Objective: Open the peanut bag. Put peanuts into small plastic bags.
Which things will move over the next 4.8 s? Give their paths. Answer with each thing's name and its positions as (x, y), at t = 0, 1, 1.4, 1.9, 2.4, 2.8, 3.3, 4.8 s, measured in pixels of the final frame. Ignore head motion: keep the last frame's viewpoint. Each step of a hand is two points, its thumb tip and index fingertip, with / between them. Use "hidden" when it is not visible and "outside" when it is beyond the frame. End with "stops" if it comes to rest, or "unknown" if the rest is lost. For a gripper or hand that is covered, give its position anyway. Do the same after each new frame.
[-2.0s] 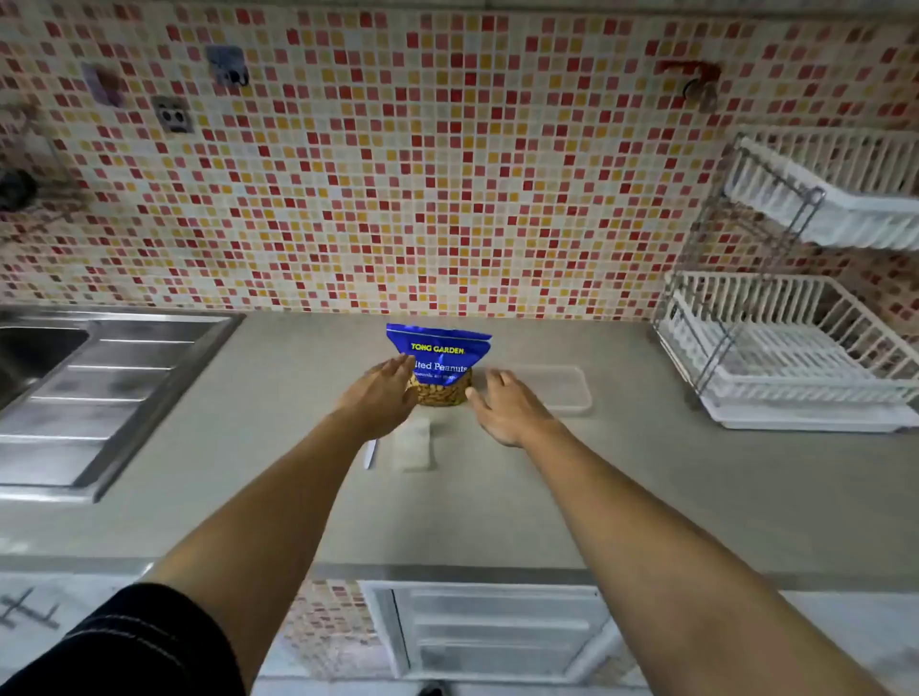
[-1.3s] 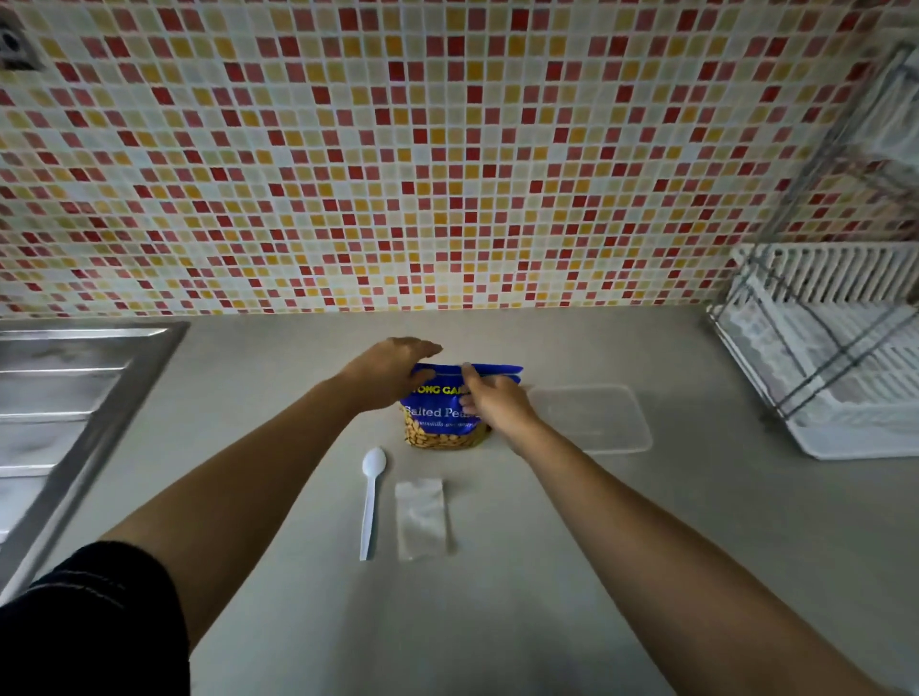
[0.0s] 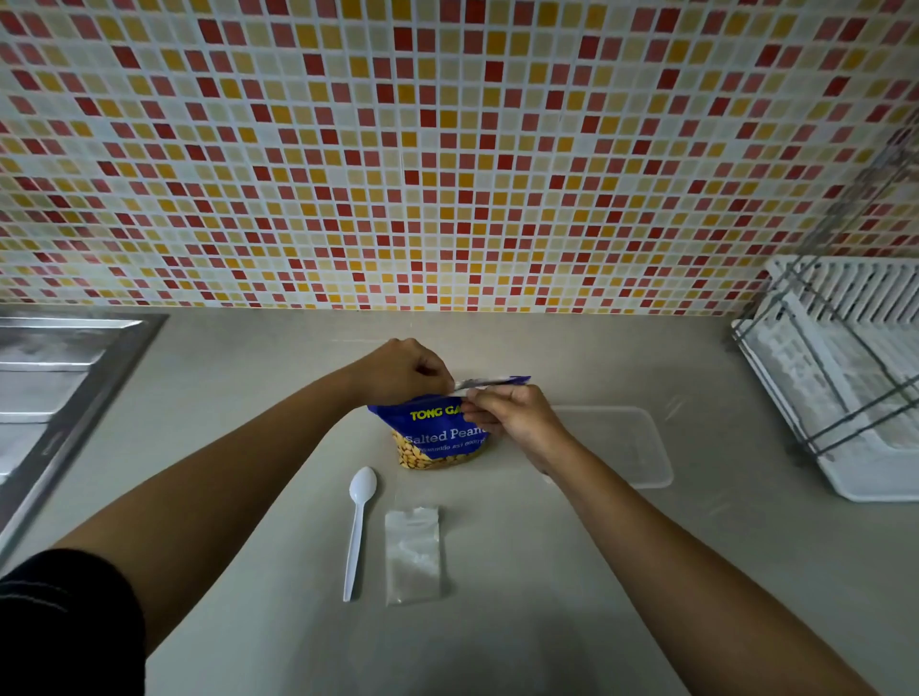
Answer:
blue salted peanut bag: (439, 426) (437, 425) (451, 425) (455, 427) (460, 425) (456, 427) stops
white plastic spoon: (356, 528) (356, 528) (356, 528) (356, 528) (356, 528) (356, 528) (356, 528) (467, 390)
left hand: (446, 376)/(450, 379) (448, 362)/(444, 367) (453, 358)/(460, 353) (437, 412)/(460, 366) (443, 395)/(449, 367) (407, 357)/(398, 354) (366, 513)/(342, 518) (475, 354)/(464, 368)
right hand: (469, 393)/(461, 397) (456, 407)/(457, 418) (478, 414)/(493, 428) (482, 425)/(481, 383) (495, 422)/(487, 372) (498, 420)/(485, 366) (498, 420)/(486, 366) (497, 421)/(486, 373)

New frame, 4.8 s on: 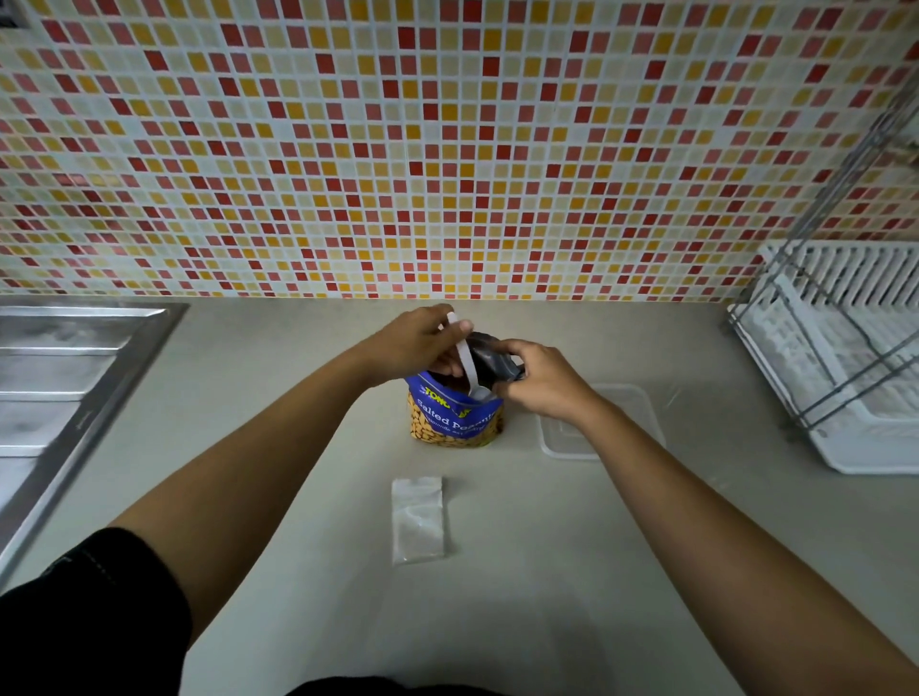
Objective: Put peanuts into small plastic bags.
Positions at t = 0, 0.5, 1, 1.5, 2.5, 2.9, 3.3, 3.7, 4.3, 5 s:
white plastic spoon: (467, 359) (442, 359) (435, 366) (435, 366) (435, 366) (435, 366) (435, 366) (435, 366) (435, 366) (444, 365)
small clear zip bag: (418, 518) (418, 518) (418, 518) (418, 518) (457, 482) (475, 487) (465, 468) (473, 467) (486, 451) (509, 391)
left hand: (473, 324)/(464, 338) (446, 335)/(427, 316) (433, 344)/(427, 303) (419, 483)/(414, 476) (416, 464)/(430, 468) (430, 481)/(435, 463) (413, 452)/(420, 453) (436, 453)/(440, 454) (432, 406)/(436, 412) (427, 326)/(427, 320)
right hand: (495, 388)/(485, 346) (495, 388)/(485, 336) (507, 380)/(511, 347) (476, 524)/(489, 474) (476, 503)/(490, 480) (499, 507)/(511, 472) (512, 463)/(512, 451) (445, 500)/(474, 411) (454, 467)/(469, 415) (482, 396)/(498, 361)

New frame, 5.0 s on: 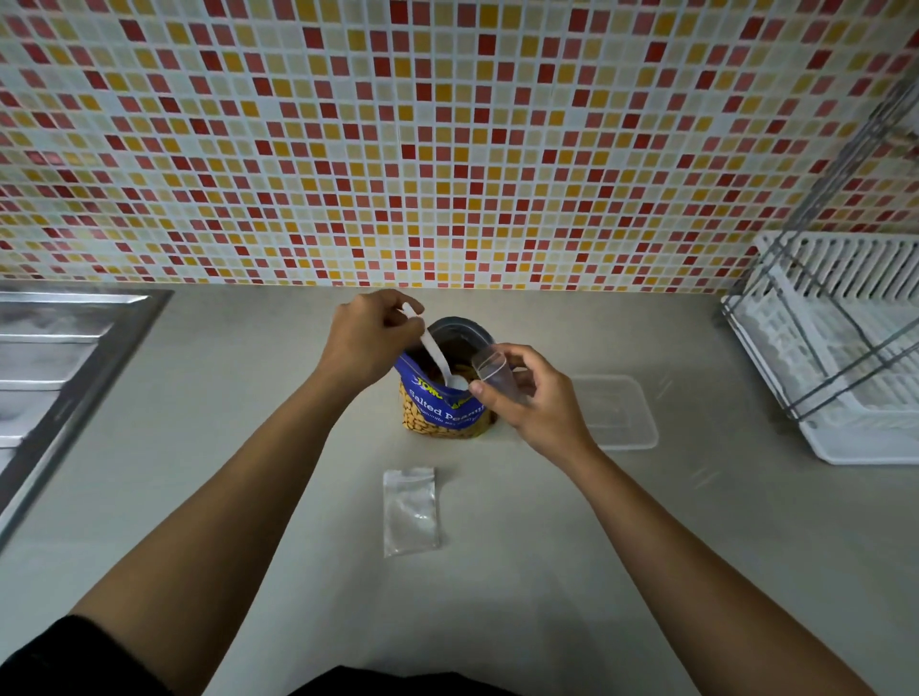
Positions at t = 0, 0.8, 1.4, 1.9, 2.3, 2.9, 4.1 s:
white plastic spoon: (435, 353) (425, 357) (436, 351) (430, 344) (402, 333) (446, 265) (438, 353)
small clear zip bag: (501, 379) (506, 375) (507, 375) (518, 371) (504, 363) (489, 342) (512, 381)
left hand: (418, 313)/(418, 307) (396, 326)/(410, 333) (405, 318)/(419, 328) (386, 312)/(399, 316) (354, 299)/(365, 303) (425, 206)/(429, 217) (409, 322)/(425, 338)
right hand: (474, 384)/(491, 349) (480, 377)/(495, 348) (480, 380)/(493, 347) (490, 376)/(505, 341) (472, 379)/(492, 333) (451, 339)/(477, 306) (486, 364)/(499, 344)

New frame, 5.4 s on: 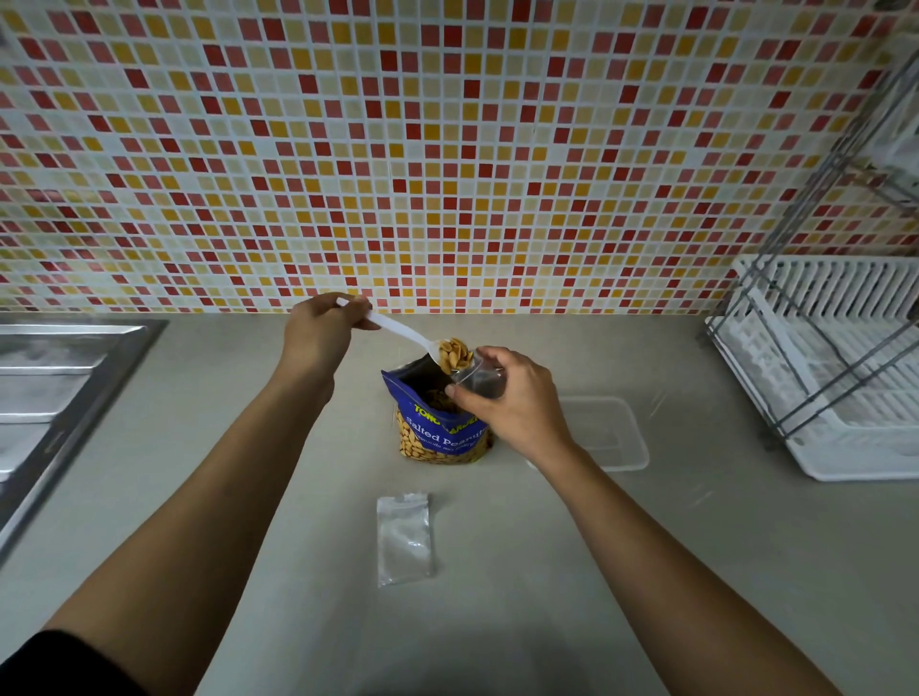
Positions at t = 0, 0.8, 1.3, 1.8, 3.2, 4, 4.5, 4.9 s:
white plastic spoon: (406, 332) (422, 294) (419, 386) (411, 385) stops
small clear zip bag: (481, 382) (481, 379) (525, 418) (717, 453) (832, 561) (657, 547) stops
small clear zip bag: (405, 538) (405, 538) (405, 538) (405, 538) (405, 538) (405, 538) (429, 530) (459, 518)
left hand: (359, 294)/(369, 302) (397, 239)/(403, 253) (408, 363)/(400, 350) (566, 425)/(557, 397) (642, 538)/(619, 510) (399, 518)/(401, 500) (410, 506)/(408, 505) (415, 499)/(432, 497)
right hand: (448, 385)/(476, 347) (443, 374)/(471, 343) (489, 355)/(514, 364) (561, 347)/(587, 362) (654, 494)/(656, 482) (473, 563)/(485, 511) (481, 539)/(476, 513) (481, 512)/(494, 497)

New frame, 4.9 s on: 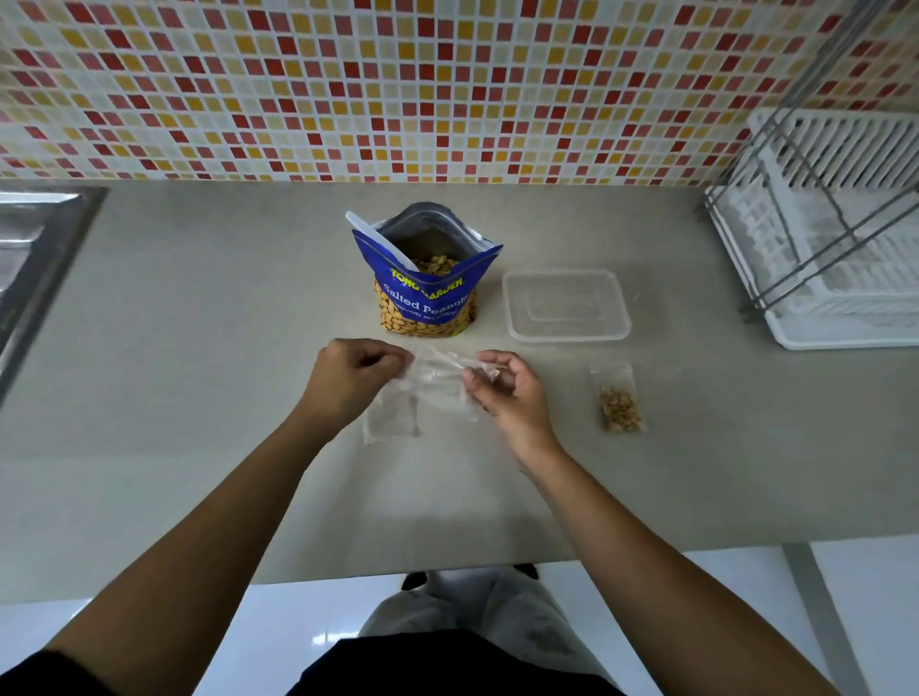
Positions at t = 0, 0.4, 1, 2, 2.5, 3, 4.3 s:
white plastic spoon: (389, 247) (389, 247) (389, 247) (410, 244) (401, 255) (414, 240) (404, 166)
small clear zip bag: (442, 379) (454, 345) (443, 286) (479, 265) (478, 261) (482, 253) (457, 231)
left hand: (396, 361)/(414, 358) (416, 331)/(404, 313) (403, 275)/(417, 276) (394, 205)/(391, 206) (386, 209)/(386, 231) (378, 194)/(389, 211) (374, 91)/(382, 116)
right hand: (464, 373)/(477, 358) (487, 346)/(507, 315) (416, 335)/(436, 233) (450, 258)/(463, 229) (453, 259)/(464, 235) (458, 254)/(474, 226) (421, 242)/(448, 205)

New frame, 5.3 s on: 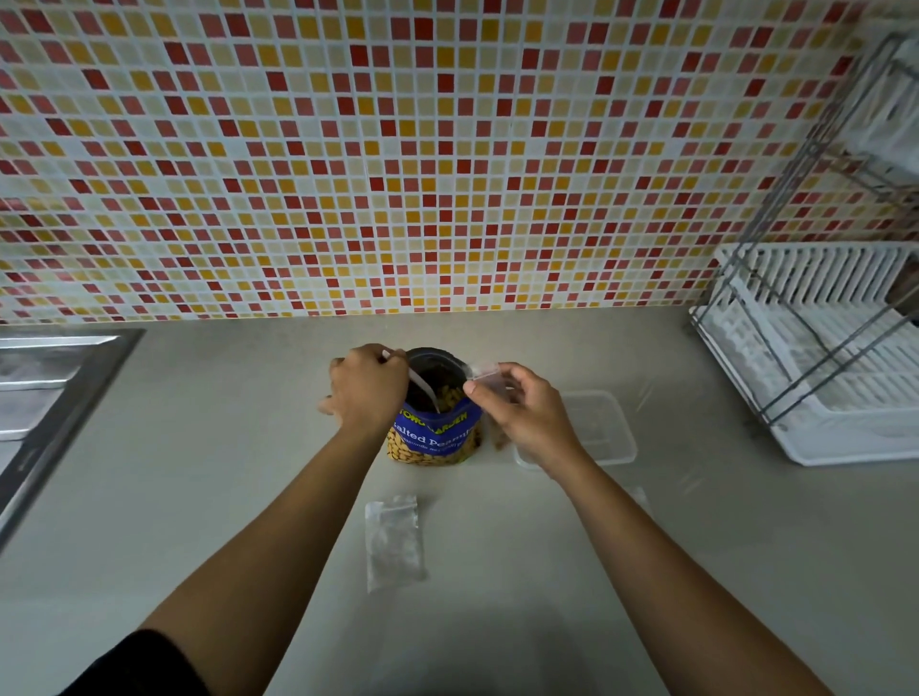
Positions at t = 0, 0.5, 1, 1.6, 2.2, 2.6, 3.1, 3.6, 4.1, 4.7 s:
white plastic spoon: (419, 382) (420, 373) (385, 371) (398, 321) (396, 370) (410, 385) stops
small clear zip bag: (492, 397) (500, 395) (487, 381) (463, 379) (492, 396) (526, 395) (528, 406) (562, 494) (584, 532) (597, 536)
left hand: (390, 347)/(401, 363) (384, 336)/(395, 348) (335, 338)/(344, 346) (363, 258)/(372, 277) (353, 323)/(363, 333) (379, 352)/(366, 335) (530, 439)/(528, 442) (553, 511)/(557, 532) (584, 545)/(561, 521) (567, 534)/(548, 503)
right hand: (468, 384)/(482, 375) (477, 387)/(491, 363) (459, 390)/(482, 349) (426, 388)/(450, 348) (468, 376)/(489, 368) (507, 347)/(525, 359) (543, 375)/(541, 375) (577, 464)/(585, 462) (598, 497)/(597, 497) (606, 496)/(605, 475)

